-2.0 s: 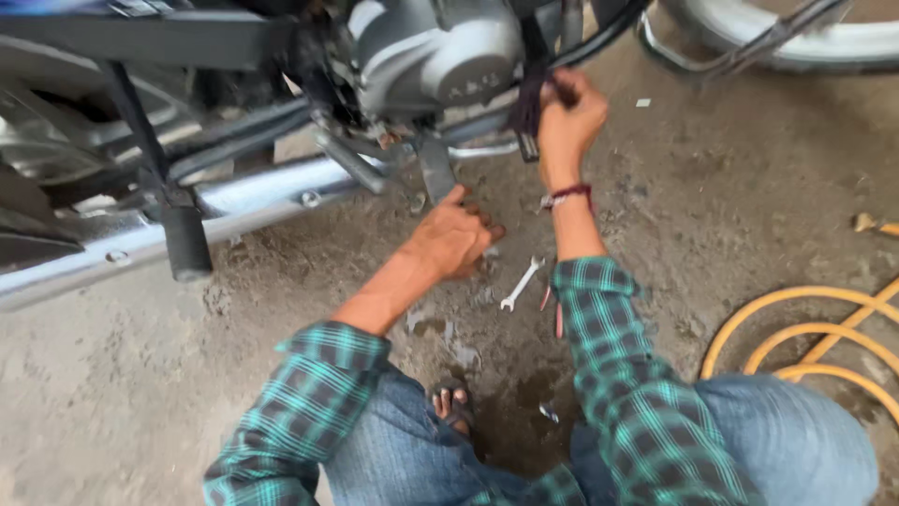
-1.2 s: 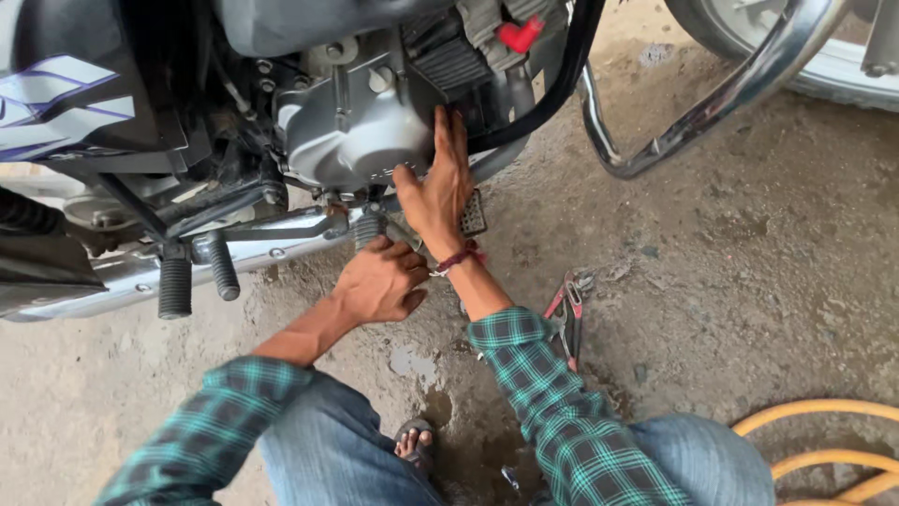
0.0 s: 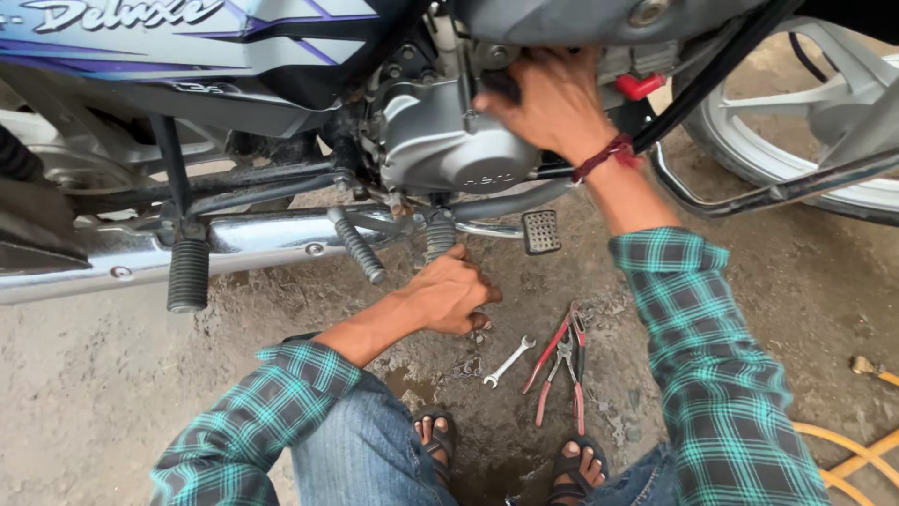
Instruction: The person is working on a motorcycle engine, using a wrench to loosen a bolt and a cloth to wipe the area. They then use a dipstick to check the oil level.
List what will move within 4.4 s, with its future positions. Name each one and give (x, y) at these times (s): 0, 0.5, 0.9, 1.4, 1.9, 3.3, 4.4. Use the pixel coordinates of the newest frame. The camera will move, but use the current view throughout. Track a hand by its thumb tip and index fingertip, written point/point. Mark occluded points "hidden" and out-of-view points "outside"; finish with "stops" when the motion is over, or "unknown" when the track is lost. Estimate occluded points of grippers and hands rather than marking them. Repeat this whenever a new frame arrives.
dark purple cloth: (500, 87) (550, 105) (511, 90) (460, 71) hidden hidden hidden
left hand: (478, 325)/(490, 302) (481, 325)/(483, 304) (478, 322)/(476, 304) (479, 320)/(474, 304) (476, 319)/(473, 301) stops
right hand: (479, 104)/(510, 72) (552, 78)/(556, 64) (469, 141)/(477, 79) (448, 181)/(441, 88) (452, 143)/(486, 67) (370, 106)/(421, 31) (429, 145)/(434, 63)

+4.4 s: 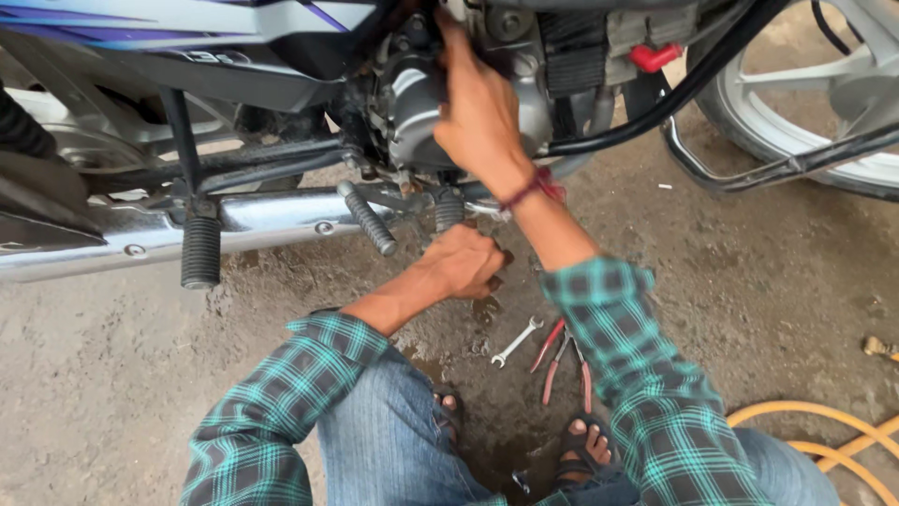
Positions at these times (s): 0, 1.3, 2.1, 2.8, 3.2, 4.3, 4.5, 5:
dark purple cloth: hidden (440, 21) (500, 121) (437, 46) (402, 67) (448, 32) hidden hidden
right hand: (444, 112)/(450, 23) (420, 57)/(428, 2) (504, 116)/(522, 79) (450, 40)/(455, 13) (408, 61)/(410, 35) (410, 134)/(409, 57) (411, 120)/(435, 54) (430, 39)/(441, 40)

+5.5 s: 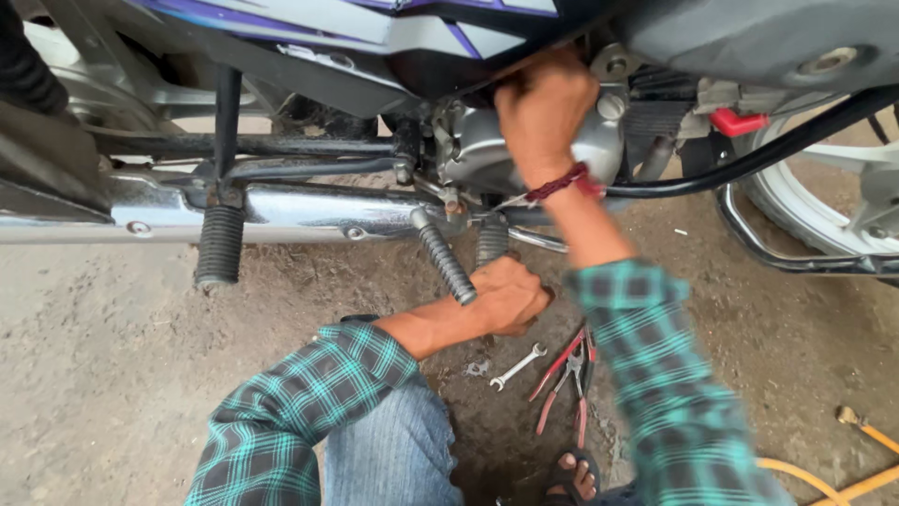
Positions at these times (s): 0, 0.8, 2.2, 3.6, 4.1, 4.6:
dark purple cloth: hidden (573, 153) hidden (434, 162) (491, 118) (461, 260)
kick-start lever with ribbed rubber grip: (442, 256) (442, 256) (442, 256) (309, 260) stops
left hand: (520, 323)/(516, 308) (520, 331)/(517, 309) (529, 329)/(522, 307) (372, 307)/(364, 302) (362, 289)/(356, 289) (359, 293)/(352, 294)
right hand: (516, 67)/(515, 60) (597, 114)/(620, 97) (508, 87)/(516, 90) (458, 202)/(450, 189) (460, 173)/(453, 159) (476, 256)/(451, 245)

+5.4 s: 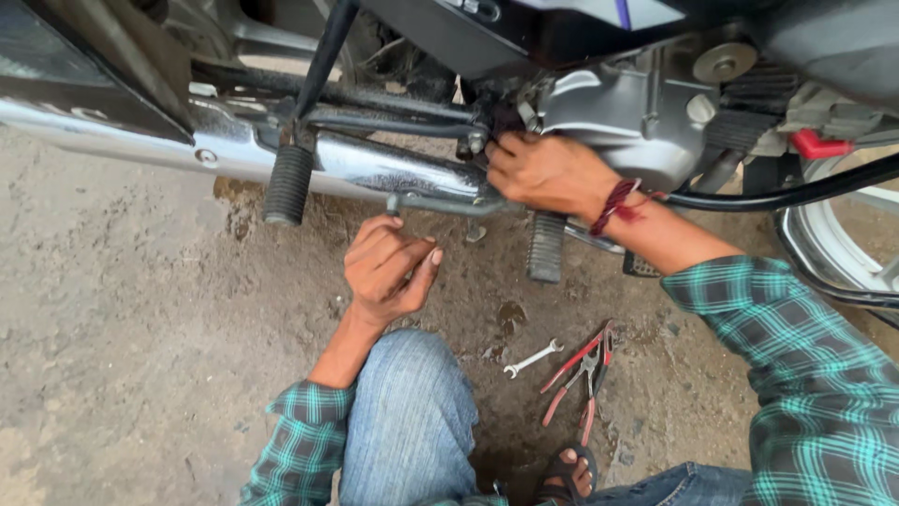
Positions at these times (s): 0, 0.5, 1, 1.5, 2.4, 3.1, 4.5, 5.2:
dark purple cloth: (503, 121) (539, 113) (568, 105) (510, 102) (514, 108) (502, 115) (494, 129) (591, 191)
right hand: (522, 179)/(522, 170) (528, 156)/(535, 136) (574, 139)/(559, 114) (534, 176)/(506, 134) (528, 173)/(519, 138) (513, 146)/(505, 139) (496, 144)/(509, 144) (633, 194)/(668, 179)

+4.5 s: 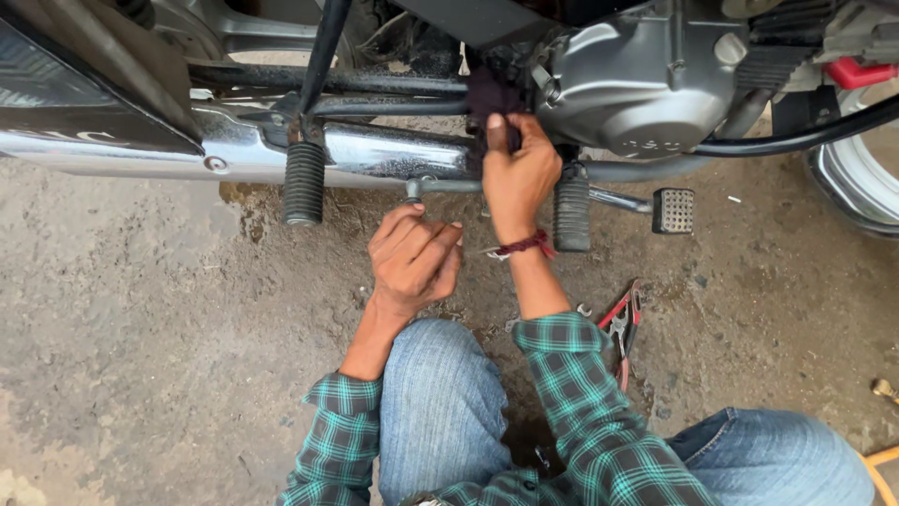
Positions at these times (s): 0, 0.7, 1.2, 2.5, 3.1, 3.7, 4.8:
dark purple cloth: (492, 101) (600, 153) hidden (473, 146) (360, 162) (607, 240) hidden
kick-start lever with ribbed rubber grip: (414, 195) (410, 192) (534, 152) (559, 188) stops
left hand: (453, 235)/(457, 229) (447, 238)/(453, 233) (645, 227)/(668, 203) (326, 142)/(289, 120) (344, 150)/(310, 131) (578, 298)/(591, 284) (704, 282)/(708, 237)
right hand: (495, 117)/(509, 115) (644, 151)/(680, 131) (532, 242)/(536, 221) (437, 192)/(437, 151) (367, 208)/(355, 181) (615, 258)/(620, 235) (540, 231)/(547, 225)

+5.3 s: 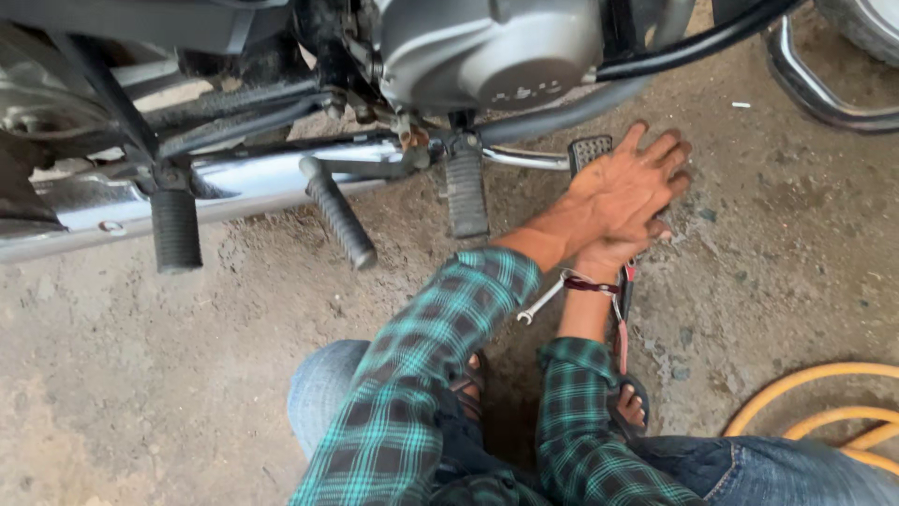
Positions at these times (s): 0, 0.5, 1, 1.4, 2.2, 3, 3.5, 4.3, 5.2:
dark purple cloth: hidden (560, 267) (602, 265) (603, 236) (534, 219) (660, 141) (673, 124) (665, 191) (598, 209)
pliers with faded pink handles: (621, 320) (621, 320) (621, 320) (621, 320) (621, 320) (621, 320) (621, 320) (621, 320) (616, 298)
left hand: (656, 237)/(672, 179) (594, 241)/(599, 215) (581, 261)/(585, 255) (590, 248)/(578, 231) (508, 147)/(535, 156) (600, 109)/(584, 7) (632, 130)/(639, 45) (660, 193)/(660, 132) (608, 172)/(609, 159)
right hand: (646, 210)/(635, 173) (648, 228)/(587, 204) (687, 245)/(662, 225) (638, 231)/(656, 209) (578, 239)/(595, 223) (700, 108)/outside (687, 172)/(715, 51) (717, 190)/(708, 175) (633, 323)/(635, 332)

